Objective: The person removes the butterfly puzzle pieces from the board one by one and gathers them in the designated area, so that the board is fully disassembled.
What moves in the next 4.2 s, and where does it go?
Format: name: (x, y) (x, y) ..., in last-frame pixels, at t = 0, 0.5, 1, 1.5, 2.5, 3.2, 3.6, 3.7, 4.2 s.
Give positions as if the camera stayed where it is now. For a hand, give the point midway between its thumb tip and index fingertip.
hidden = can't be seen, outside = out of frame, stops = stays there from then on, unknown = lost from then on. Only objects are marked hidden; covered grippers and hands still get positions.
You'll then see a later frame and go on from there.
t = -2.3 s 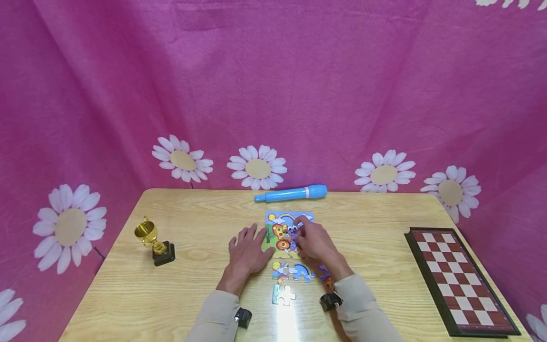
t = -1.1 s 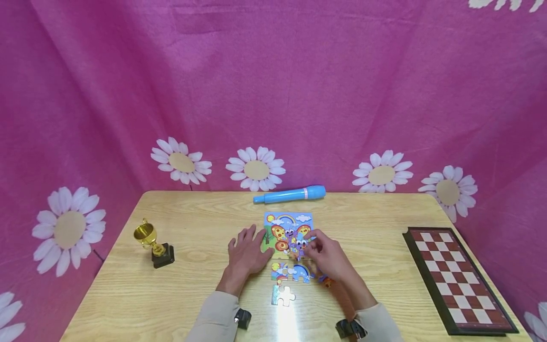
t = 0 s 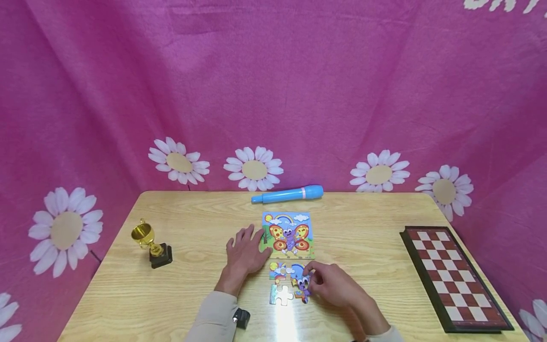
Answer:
purple butterfly face puzzle piece: (303, 287) (304, 295) stops
right hand: (310, 277) (308, 284) (308, 284) (311, 264) (309, 240) (305, 236) (303, 233) stops

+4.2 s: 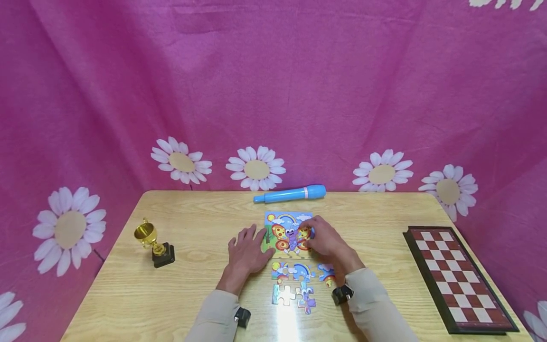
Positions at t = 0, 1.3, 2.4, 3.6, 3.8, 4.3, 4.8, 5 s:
yellow spotted wing puzzle piece: (305, 232) (304, 231) (311, 231) (324, 274) (326, 283) (330, 296) stops
right hand: (304, 233) (306, 228) (312, 228) (328, 267) (330, 276) (331, 288) (331, 283) (327, 274)

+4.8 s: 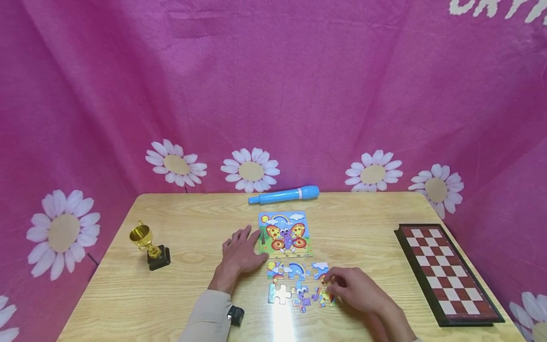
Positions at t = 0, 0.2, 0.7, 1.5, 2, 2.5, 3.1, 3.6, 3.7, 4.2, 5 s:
green corner puzzle piece: (269, 250) (269, 250) (269, 250) (269, 250) (269, 250) (269, 250) (269, 250) (270, 249) (270, 249) (271, 247) (281, 246)
right hand: (326, 280) (322, 272) (306, 252) (285, 245) (281, 243) (279, 243) (279, 242) (278, 243) (278, 244) (280, 239) (289, 240)

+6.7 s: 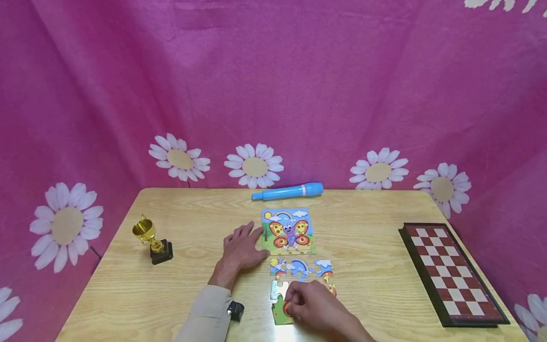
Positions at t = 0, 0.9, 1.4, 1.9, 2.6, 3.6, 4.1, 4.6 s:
right hand: (290, 301) (293, 285) (302, 259) (303, 248) (292, 239) (294, 240) stops

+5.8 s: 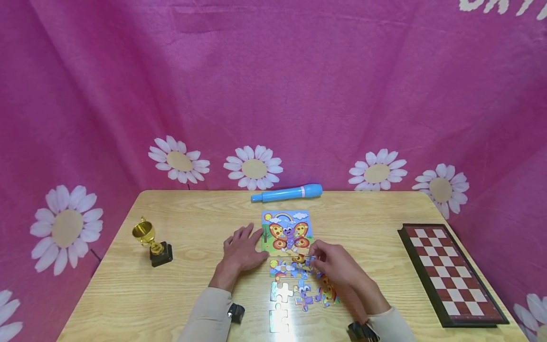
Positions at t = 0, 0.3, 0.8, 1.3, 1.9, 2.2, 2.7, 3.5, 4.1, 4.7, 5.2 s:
butterfly lower body puzzle piece: (301, 258) (303, 270) (303, 287) (305, 308) (307, 319) stops
right hand: (312, 256) (313, 265) (312, 280) (313, 299) (312, 307) (310, 305) (311, 303) (318, 260) (315, 250) (308, 243) (305, 241)

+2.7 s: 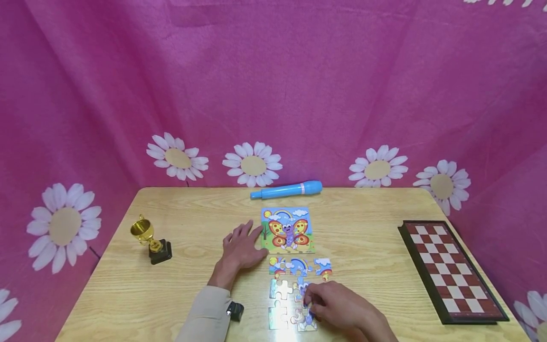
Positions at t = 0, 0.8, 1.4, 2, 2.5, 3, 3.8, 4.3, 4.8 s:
orange lower wing puzzle piece: (304, 244) (304, 244) (304, 244) (304, 244) (303, 244) (302, 243) (303, 241) (311, 243) (318, 255)
right hand: (310, 300) (317, 258) (314, 247) (308, 240) (305, 239) (304, 238) (306, 230) (314, 233) (320, 244)

